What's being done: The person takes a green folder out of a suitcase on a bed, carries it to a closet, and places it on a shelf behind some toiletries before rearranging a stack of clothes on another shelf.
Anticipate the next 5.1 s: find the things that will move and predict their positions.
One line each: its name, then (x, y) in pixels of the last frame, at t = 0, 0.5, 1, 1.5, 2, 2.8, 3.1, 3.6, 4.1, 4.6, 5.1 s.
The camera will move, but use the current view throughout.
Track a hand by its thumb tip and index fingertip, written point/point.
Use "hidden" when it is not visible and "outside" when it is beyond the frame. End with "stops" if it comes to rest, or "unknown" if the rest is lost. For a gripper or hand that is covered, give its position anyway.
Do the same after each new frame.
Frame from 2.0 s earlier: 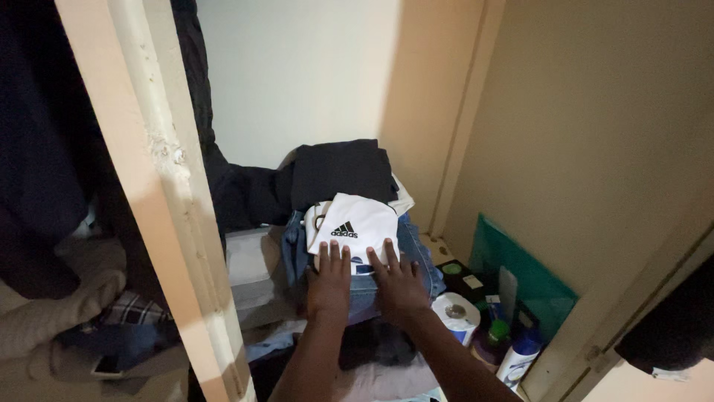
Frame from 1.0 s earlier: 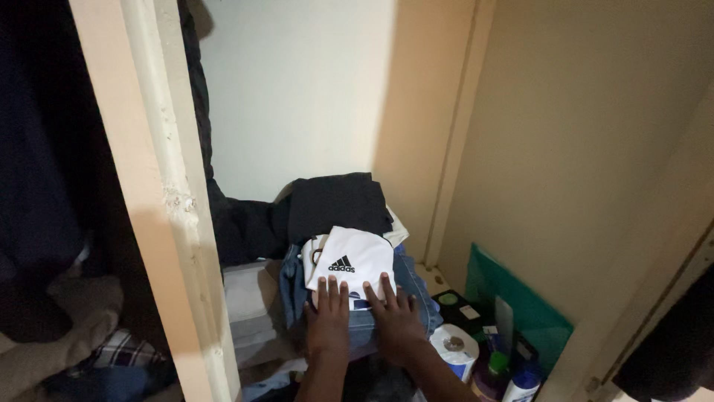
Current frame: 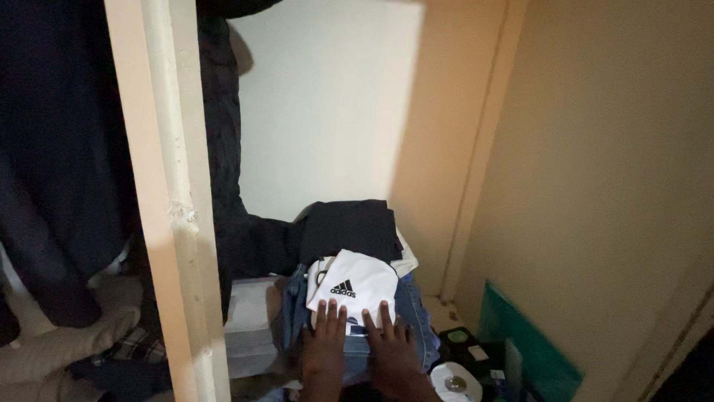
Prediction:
left hand: (339, 343)/(342, 306) (346, 350)/(340, 318) (365, 357)/(356, 330) (368, 401)/(356, 360) outside/(343, 392) outside outside outside outside outside outside
right hand: (373, 358)/(367, 309) (375, 362)/(367, 313) (374, 359)/(371, 328) outside/(381, 357) outside outside outside outside outside outside outside

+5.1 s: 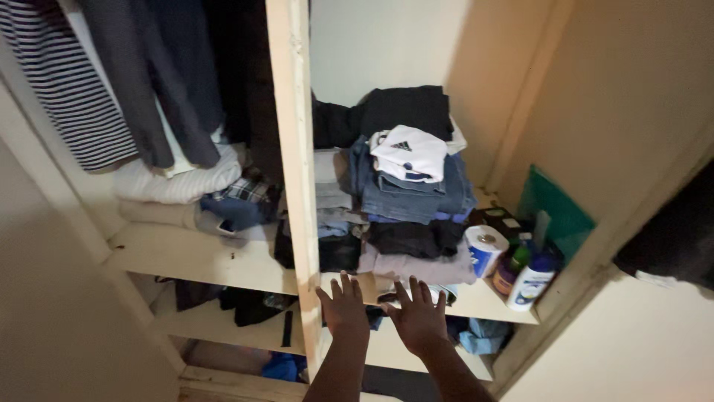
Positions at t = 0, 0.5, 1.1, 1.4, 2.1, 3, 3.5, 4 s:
left hand: (359, 319)/(353, 278) (390, 324)/(390, 288) (410, 317)/(408, 282) (398, 304)/(396, 269) (426, 276)/(417, 252) (419, 281)/(414, 255) (427, 276)/(414, 260) (431, 259)/(427, 253)
right hand: (386, 307)/(400, 281) (415, 323)/(436, 298) (432, 318)/(453, 295) (424, 298)/(442, 277) (447, 278)/(455, 253) (441, 285)/(439, 261) (458, 278)/(450, 260) (466, 266)/(459, 250)

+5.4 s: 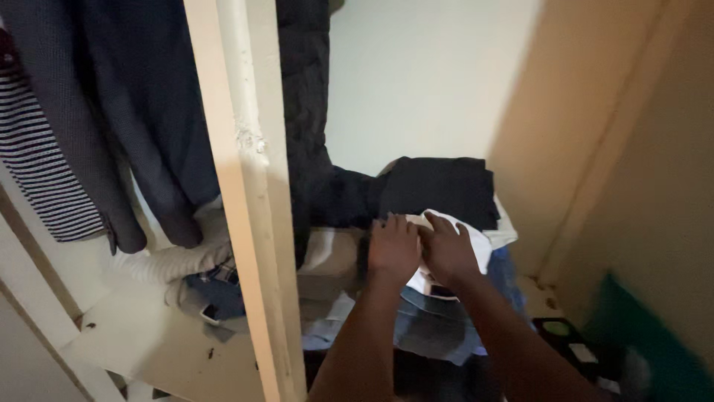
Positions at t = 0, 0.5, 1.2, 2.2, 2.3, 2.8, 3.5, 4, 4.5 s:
folded black garment: (437, 190) (437, 190) (437, 190) (437, 190) (437, 190) (441, 187) (409, 170) (364, 165) (353, 184)
left hand: (417, 242)/(406, 223) (416, 216)/(406, 204) (470, 219)/(455, 194) (450, 215)/(428, 199) (449, 214)/(426, 200) (425, 199)/(397, 194) (365, 167)/(380, 164) (323, 158)/(326, 165) (306, 167)/(300, 176)
right hand: (422, 246)/(419, 226) (416, 228)/(416, 205) (459, 195)/(489, 203) (459, 200)/(475, 214) (459, 198)/(468, 213) (463, 191)/(456, 194) (437, 162)/(430, 166) (390, 158)/(387, 158) (380, 174)/(381, 180)

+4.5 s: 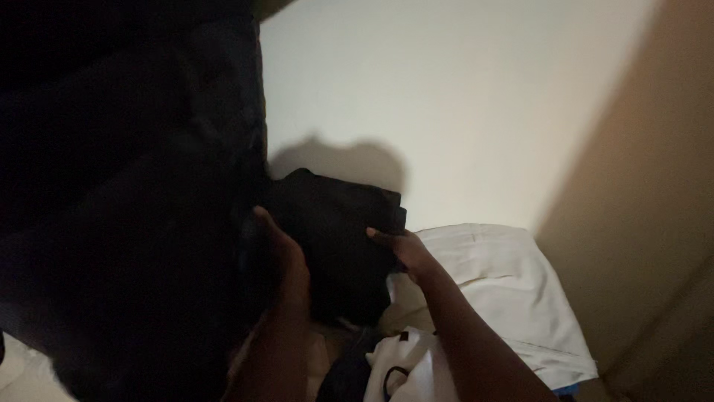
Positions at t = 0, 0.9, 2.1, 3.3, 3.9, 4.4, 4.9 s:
folded black garment: (332, 240) (337, 240) (339, 238) (337, 248) (328, 237) (329, 263) (329, 263)
black puffer jacket: (139, 184) (114, 197) (84, 185) (71, 167) (96, 228) stops
left hand: (262, 213)/(262, 219) (247, 235)/(246, 252) (184, 234)/(180, 264) (218, 284)/(246, 284) (311, 253)/(303, 265) (431, 308)/(413, 299) (446, 335)/(408, 323)
right hand: (370, 232)/(377, 232) (287, 240)/(291, 208) (261, 276)/(242, 231) (301, 210)/(314, 204) (348, 267)/(346, 237) (422, 304)/(423, 285) (447, 335)/(443, 312)

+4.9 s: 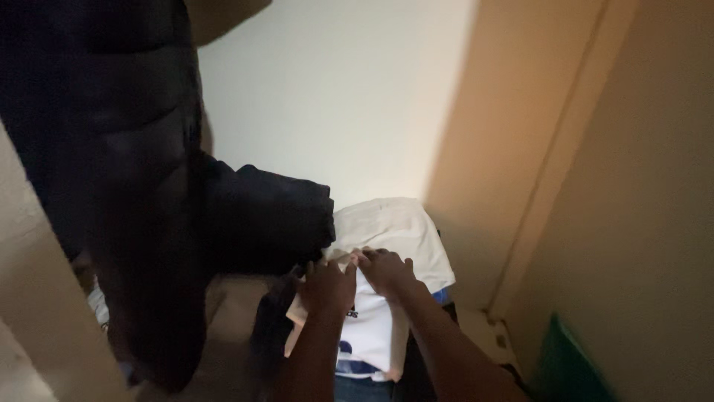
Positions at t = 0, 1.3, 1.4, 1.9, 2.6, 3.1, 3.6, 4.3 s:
left hand: (354, 260)/(333, 262) (334, 359)/(327, 318) (330, 379)/(324, 325) (314, 381)/(335, 328) outside/(327, 343) outside/(329, 371) outside/(336, 387) outside
right hand: (358, 264)/(358, 255) (343, 341)/(356, 308) (340, 348)/(354, 313) outside/(349, 334) outside/(350, 344) outside/(350, 378) outside outside

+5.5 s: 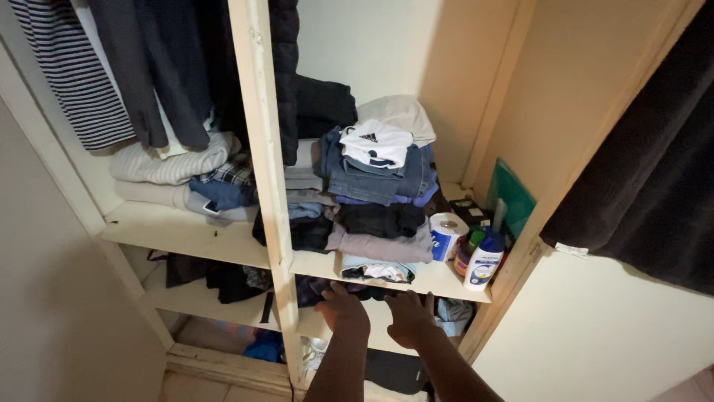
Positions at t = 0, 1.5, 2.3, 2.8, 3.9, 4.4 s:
left hand: (358, 314)/(346, 294) (381, 275)/(377, 258) (403, 176)/(409, 162) (398, 172)/(392, 144) (405, 134)/(398, 124) (399, 130)/(387, 125)
right hand: (393, 328)/(389, 296) (412, 278)/(408, 259) (423, 167)/(431, 163) (411, 165)/(425, 177) (419, 146)/(425, 145) (418, 134)/(427, 125)

